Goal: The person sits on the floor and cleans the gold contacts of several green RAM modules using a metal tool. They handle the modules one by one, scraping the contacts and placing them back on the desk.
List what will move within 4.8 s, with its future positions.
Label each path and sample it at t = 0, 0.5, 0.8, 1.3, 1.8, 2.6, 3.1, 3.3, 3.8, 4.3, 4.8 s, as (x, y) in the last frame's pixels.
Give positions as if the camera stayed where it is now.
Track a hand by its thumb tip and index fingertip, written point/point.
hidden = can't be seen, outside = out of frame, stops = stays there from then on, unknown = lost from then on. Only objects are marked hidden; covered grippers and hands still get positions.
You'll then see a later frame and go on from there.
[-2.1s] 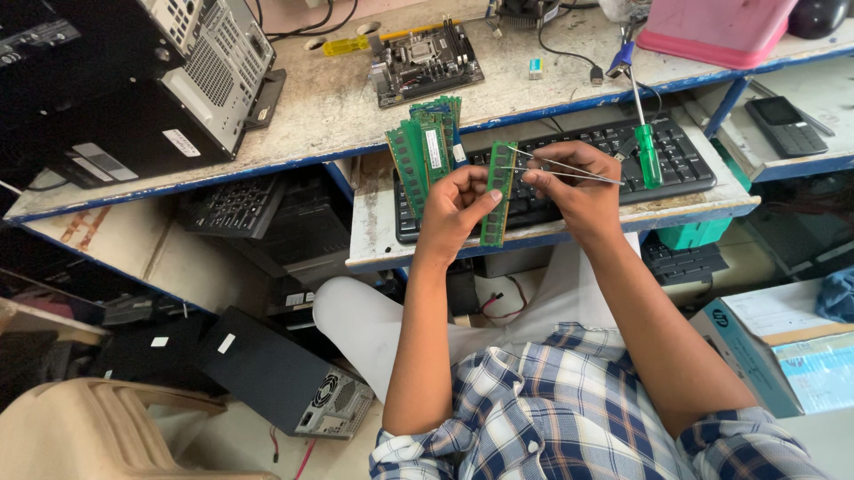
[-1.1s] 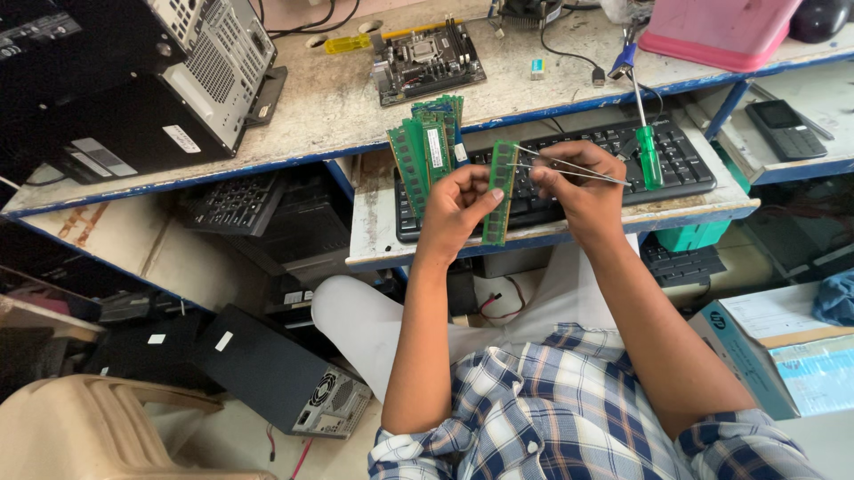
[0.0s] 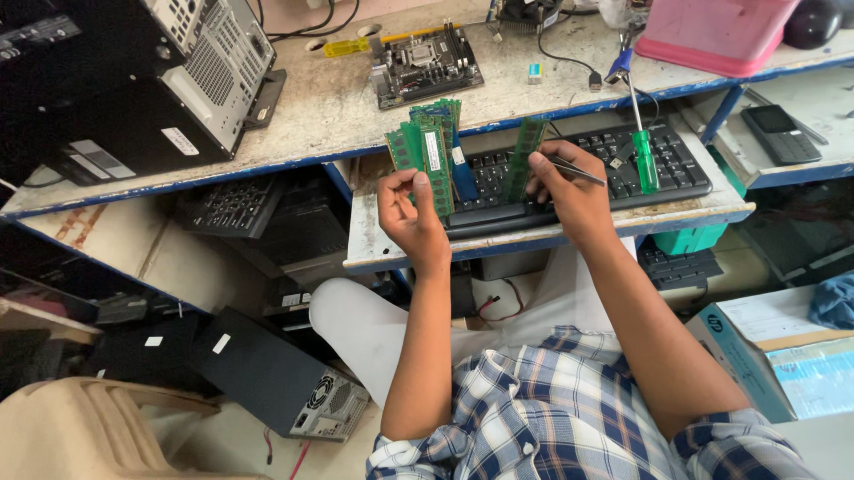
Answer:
metal tweezers: (574, 169) (548, 172) (549, 170) (557, 168) (555, 162) (533, 164) (533, 165) (532, 165) (532, 170) (528, 173) (526, 176)
green RAM module: (523, 160) (495, 156) stops
green RAM module: (402, 159) (402, 159) (402, 159) (407, 168) (472, 185) (470, 190) (472, 193) (471, 195) (465, 188) stops
left hand: (421, 177)/(417, 174) (416, 179)/(409, 179) (409, 172)/(384, 155) (403, 173)/(386, 158) (460, 162)/(465, 173) (455, 165)/(457, 186) (461, 168)/(466, 188) (461, 168)/(465, 188) (453, 165)/(456, 185) (454, 164)/(459, 183) (445, 163)/(451, 180)
right hand: (532, 157)/(530, 154) (522, 176)/(526, 151) (527, 169)/(528, 145) (549, 149)/(529, 145) (530, 162)/(542, 147) (515, 174)/(520, 153) (514, 175)/(516, 157) (513, 177)/(517, 158) (512, 179)/(515, 162) (509, 185)/(512, 170) (508, 189)/(511, 174)

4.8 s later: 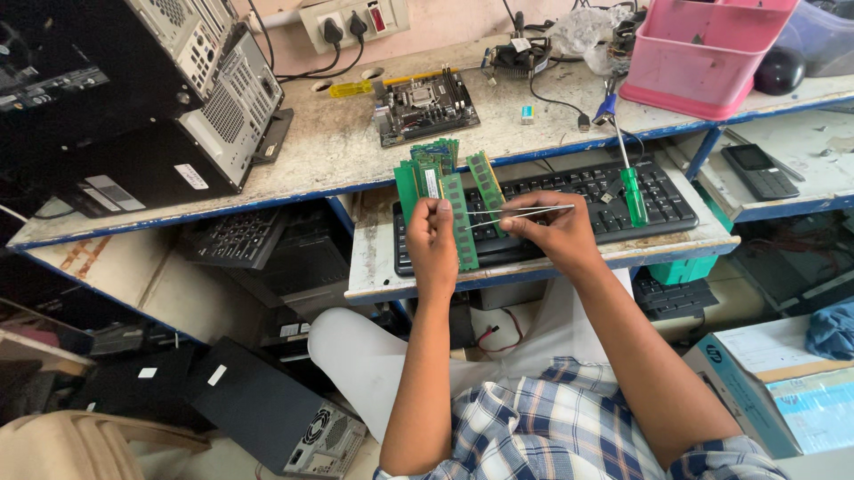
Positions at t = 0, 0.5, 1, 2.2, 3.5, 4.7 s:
metal tweezers: (520, 212) (517, 219) (517, 219) (517, 226) (516, 229) (543, 213)
green RAM module: (460, 223) (457, 220) (458, 221) (450, 218) (450, 220) (493, 209)
left hand: (444, 200)/(450, 216) (441, 200)/(448, 215) (441, 200)/(447, 215) (433, 200)/(441, 214) (434, 200)/(441, 214) (478, 210)/(471, 208)
right hand: (504, 224)/(507, 210) (500, 234)/(503, 219) (499, 236)/(503, 220) (500, 243)/(503, 230) (499, 245)/(502, 232) (506, 220)/(518, 207)

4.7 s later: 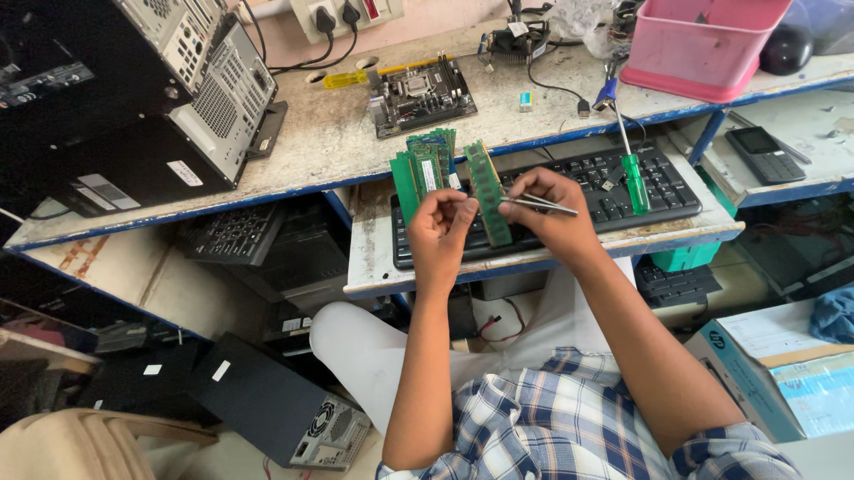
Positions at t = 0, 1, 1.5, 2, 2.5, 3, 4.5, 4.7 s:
metal tweezers: (540, 203) (555, 190) (549, 187) (543, 189) (534, 192) (536, 186) (519, 201) (519, 202)
green RAM module: (488, 200) (516, 179) (512, 172) stops
green RAM module with white label: (428, 176) (430, 190) (448, 196) (461, 202) (465, 196) (468, 214) (460, 217) (462, 216)
left hand: (474, 202)/(467, 199) (449, 215)/(429, 189) (458, 212)/(434, 184) (466, 206)/(459, 188) (455, 198)/(457, 181) (463, 200)/(465, 208) (445, 195)/(454, 214) (445, 194)/(454, 214)
right hand: (503, 210)/(515, 197) (533, 190)/(545, 175) (527, 179)/(537, 165) (522, 186)/(531, 169) (508, 199)/(513, 179) (514, 193)/(524, 178) (501, 214)/(502, 196) (502, 213)/(503, 195)

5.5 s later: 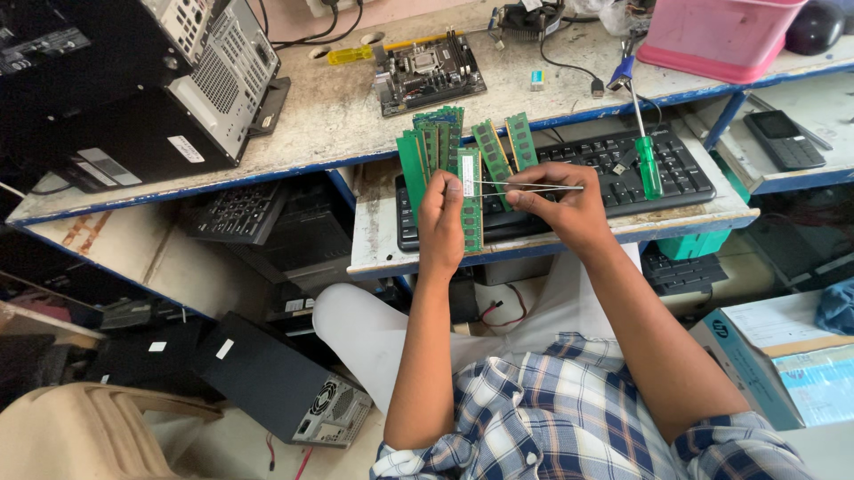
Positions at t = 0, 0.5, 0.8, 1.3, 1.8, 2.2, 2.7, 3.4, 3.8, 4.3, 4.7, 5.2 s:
metal tweezers: (530, 188) (538, 175) (539, 174) (540, 175) (542, 174) (533, 183) (520, 197) stops
right hand: (513, 197)/(513, 183) (520, 186)/(521, 168) (520, 183)/(522, 167) (521, 181)/(522, 168) (523, 179)/(525, 167) (518, 192)/(520, 178) (504, 210)/(509, 196) stops

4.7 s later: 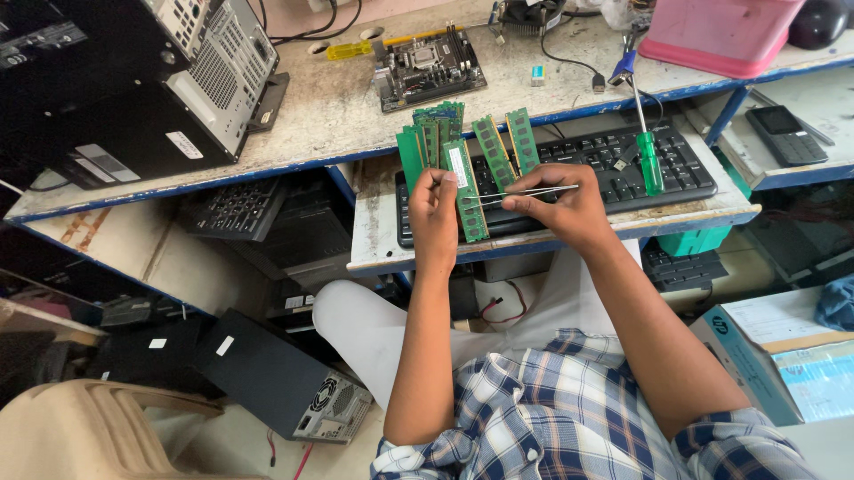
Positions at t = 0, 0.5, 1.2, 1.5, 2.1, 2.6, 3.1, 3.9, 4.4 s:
metal tweezers: (526, 192) (524, 194) hidden hidden hidden (574, 123) (549, 150) (565, 129) (552, 135)
green RAM module with white label: (466, 191) (467, 190) (462, 181) (461, 187) (446, 181) (470, 186) (488, 182) (488, 164) (478, 161)
left hand: (450, 173)/(456, 188) (451, 173)/(458, 188) (449, 165)/(452, 180) (450, 169)/(453, 184) (435, 163)/(439, 179) (459, 170)/(462, 180) (477, 160)/(483, 151) (483, 158)/(486, 178) (463, 153)/(477, 170)
right hand: (509, 205)/(513, 193) (506, 207)/(512, 192) (664, 200)/(645, 176) (637, 189)/(618, 166) (646, 202)/(623, 180) (581, 127)/(566, 120) (529, 154)/(528, 144) (545, 131)/(547, 120) (531, 140)/(536, 128)

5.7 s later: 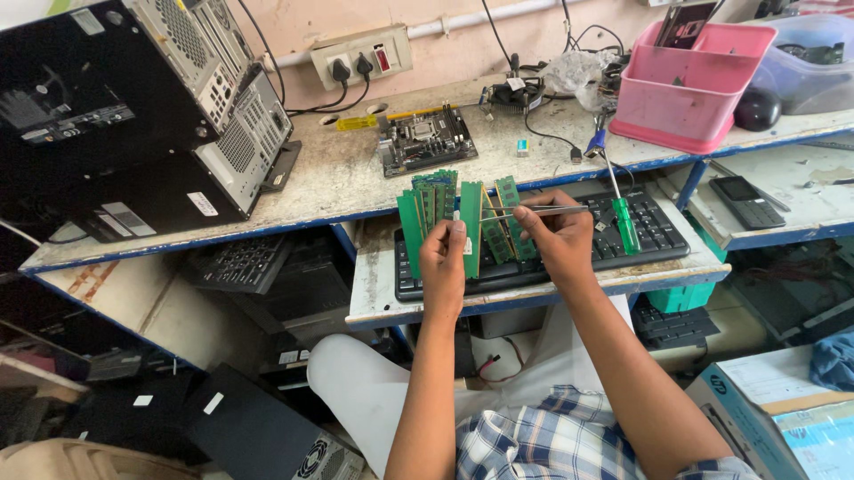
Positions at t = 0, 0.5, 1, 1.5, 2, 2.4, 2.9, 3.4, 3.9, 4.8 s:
metal tweezers: (536, 211) (536, 210) (536, 210) (537, 210) (535, 212) (532, 216) (549, 207) (546, 206) (552, 202) hidden
green RAM module with white label: (470, 229) (468, 229) (468, 228) (469, 228) (469, 228) (475, 232) (470, 228) (469, 229) (469, 230) (523, 216)
left hand: (459, 223)/(469, 240) (457, 222)/(467, 240) (457, 221)/(468, 238) (458, 221)/(469, 239) (459, 223)/(470, 240) (466, 225)/(475, 239) (461, 222)/(472, 238) (459, 223)/(470, 236) (459, 223)/(470, 237) (480, 232)/(485, 224)
right hand: (517, 211)/(524, 208) (517, 210)/(524, 208) (516, 210)/(524, 208) (515, 210)/(522, 209) (514, 213)/(521, 209) (509, 219)/(515, 211) (520, 210)/(526, 203) (522, 208)/(529, 199) (543, 194)/(541, 196) (544, 195)/(541, 201)

